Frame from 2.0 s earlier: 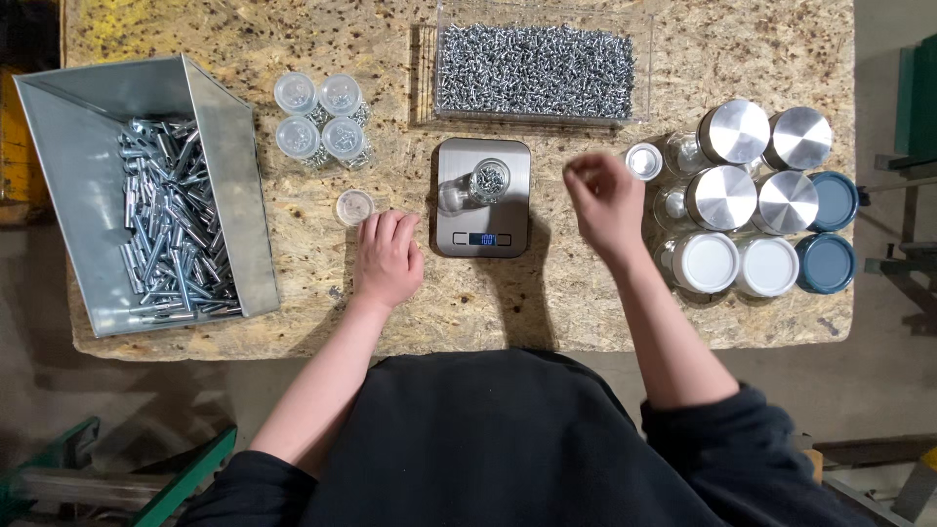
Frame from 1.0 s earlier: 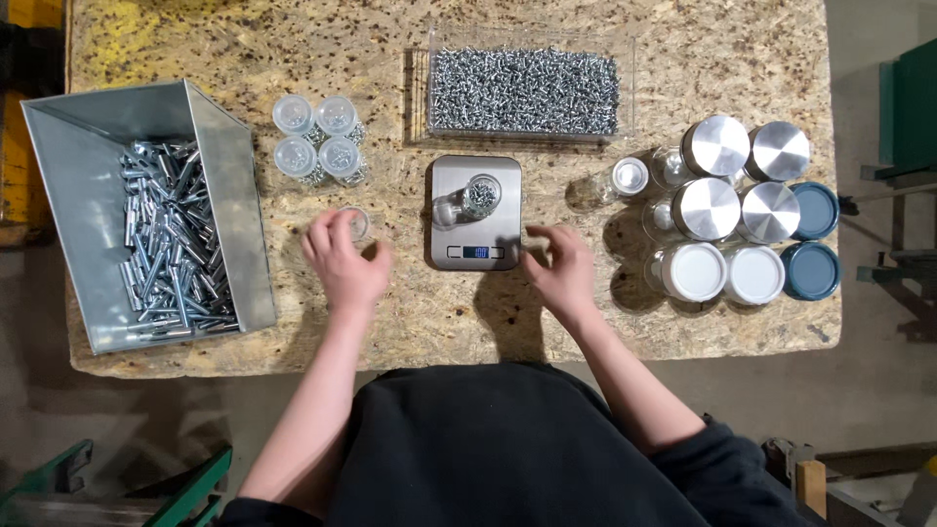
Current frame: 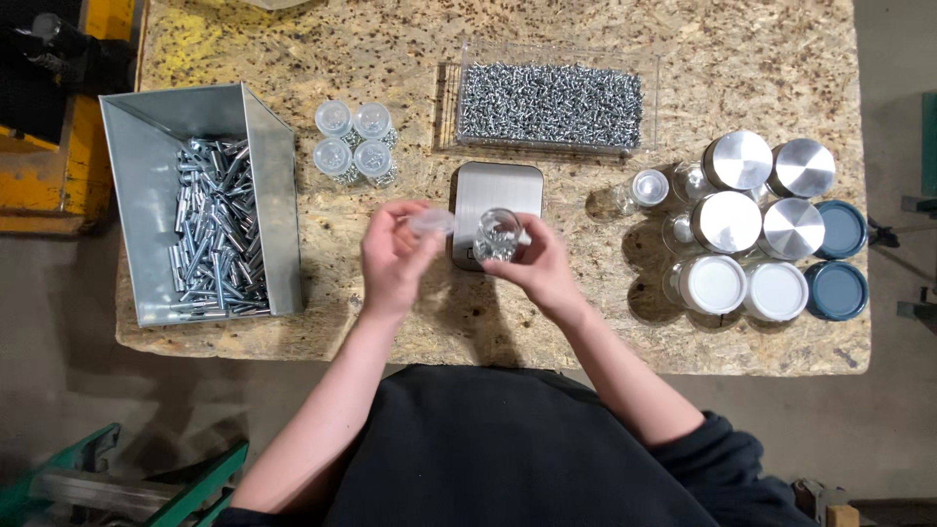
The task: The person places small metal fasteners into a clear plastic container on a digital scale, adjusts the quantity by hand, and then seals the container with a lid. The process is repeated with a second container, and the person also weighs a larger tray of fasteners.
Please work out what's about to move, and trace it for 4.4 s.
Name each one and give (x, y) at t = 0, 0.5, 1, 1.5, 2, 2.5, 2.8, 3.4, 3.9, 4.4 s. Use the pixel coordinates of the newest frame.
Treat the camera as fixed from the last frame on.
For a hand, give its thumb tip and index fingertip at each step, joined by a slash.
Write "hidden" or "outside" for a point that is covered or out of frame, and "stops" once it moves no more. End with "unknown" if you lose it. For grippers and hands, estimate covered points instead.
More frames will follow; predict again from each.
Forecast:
small clear jar: (496, 239) (494, 259) (497, 265) (488, 266) (458, 272) (400, 260) (400, 213) (409, 128) stops
translucent plastic lid: (430, 222) (496, 247) (499, 253) (489, 258) (456, 265) (397, 249) (401, 202) (406, 120) stops
left hand: (442, 232)/(423, 207) (507, 277)/(487, 260) (493, 250)/(483, 233) (484, 248)/(486, 245) (451, 239)/(454, 274) (421, 274)/(411, 256) (361, 224)/(384, 222) (362, 265)/(377, 251) (383, 260)/(390, 244) (459, 252)/(468, 239)
right hand: (483, 271)/(501, 217) (510, 274)/(503, 222) (514, 254)/(501, 237) (504, 256)/(499, 254) (466, 265)/(464, 263) (392, 304)/(397, 231) (395, 230)/(404, 199) (402, 145)/(421, 128) (573, 210)/(601, 172) (613, 187)/(652, 176)

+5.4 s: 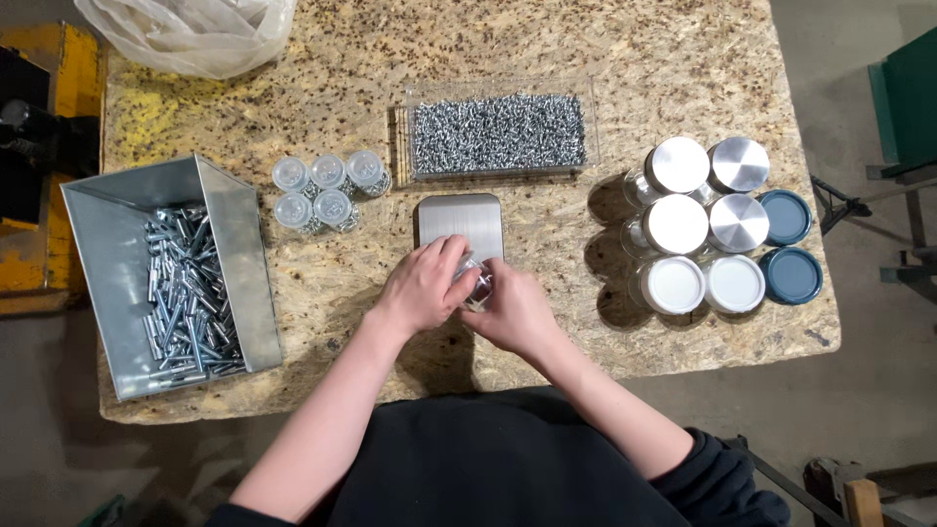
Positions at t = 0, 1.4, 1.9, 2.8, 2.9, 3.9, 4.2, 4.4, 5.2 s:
small clear jar: (474, 283) (465, 260) (447, 243) stops
translucent plastic lid: (466, 268) (380, 271) (380, 280) (360, 266) stops
left hand: (478, 275)/(468, 261) (401, 282)/(370, 255) (396, 296)/(373, 263) (398, 302)/(400, 282) stops
right hand: (455, 313)/(477, 288) (458, 283)/(468, 244) (454, 260)/(463, 221) (522, 157)/(513, 137) (524, 150)/(519, 141) (528, 128)/(509, 144) (517, 118)/(502, 119) (514, 117)/(499, 120) (460, 234)/(453, 231)

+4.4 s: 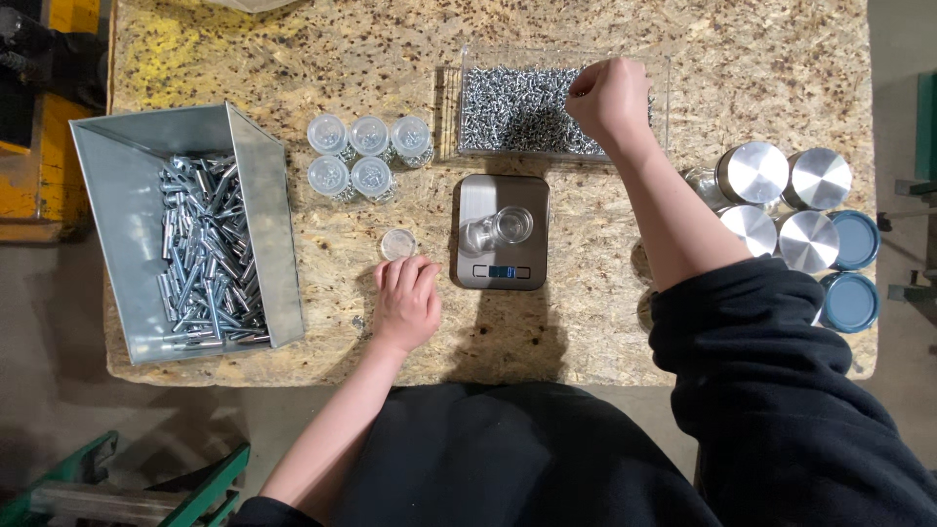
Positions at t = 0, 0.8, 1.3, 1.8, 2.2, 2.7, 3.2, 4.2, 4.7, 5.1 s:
right hand: (583, 97)/(566, 99) (513, 223)/(507, 219) (511, 228)/(507, 231) (521, 233)/(522, 244) (520, 240)/(521, 245) (545, 153)/(536, 147) (562, 128)/(555, 111) (571, 106)/(553, 100) (530, 218)/(520, 206) (510, 236)/(505, 231)

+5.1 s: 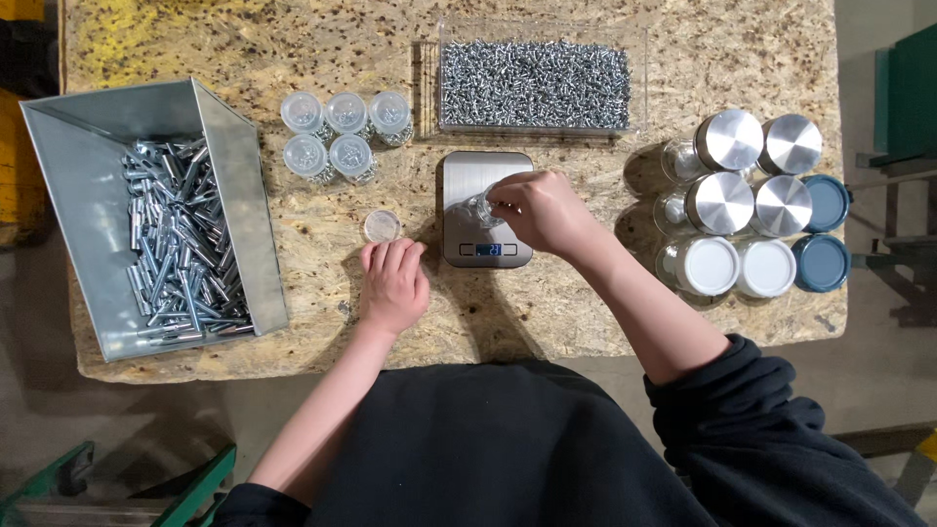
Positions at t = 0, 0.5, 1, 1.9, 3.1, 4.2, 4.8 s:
right hand: (493, 213)/(489, 208) (496, 209)/(497, 208) (501, 213)/(499, 215) (551, 98)/(533, 105) (549, 83)/(544, 77) (498, 211)/(491, 208) (508, 217)/(498, 215)

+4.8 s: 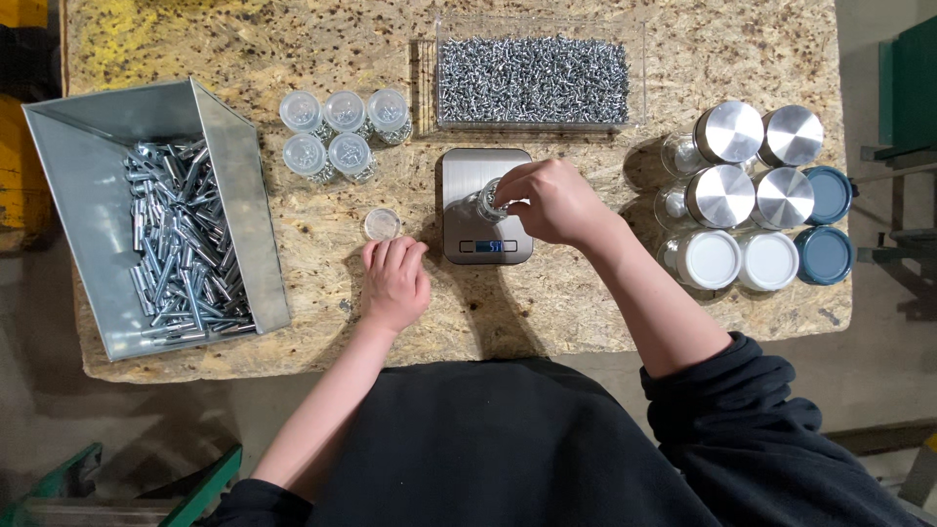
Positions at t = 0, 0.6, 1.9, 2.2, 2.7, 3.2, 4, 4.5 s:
right hand: (507, 211)/(498, 209) (509, 109)/(504, 57) (553, 75)/(523, 93) (544, 61)/(521, 63) (509, 188)/(501, 182) (500, 208)/(494, 208) stops

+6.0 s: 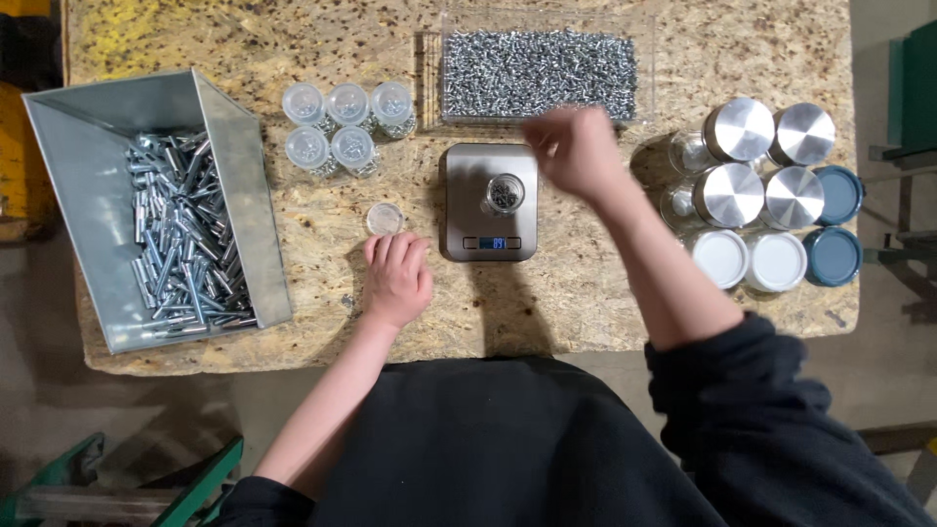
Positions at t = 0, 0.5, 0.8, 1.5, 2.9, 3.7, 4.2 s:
right hand: (530, 148)/(521, 139) (569, 88)/(543, 97) (569, 83)/(549, 101) (567, 66)/(558, 69) (510, 191)/(511, 175) (505, 197)/(509, 182) (504, 198)/(511, 181)

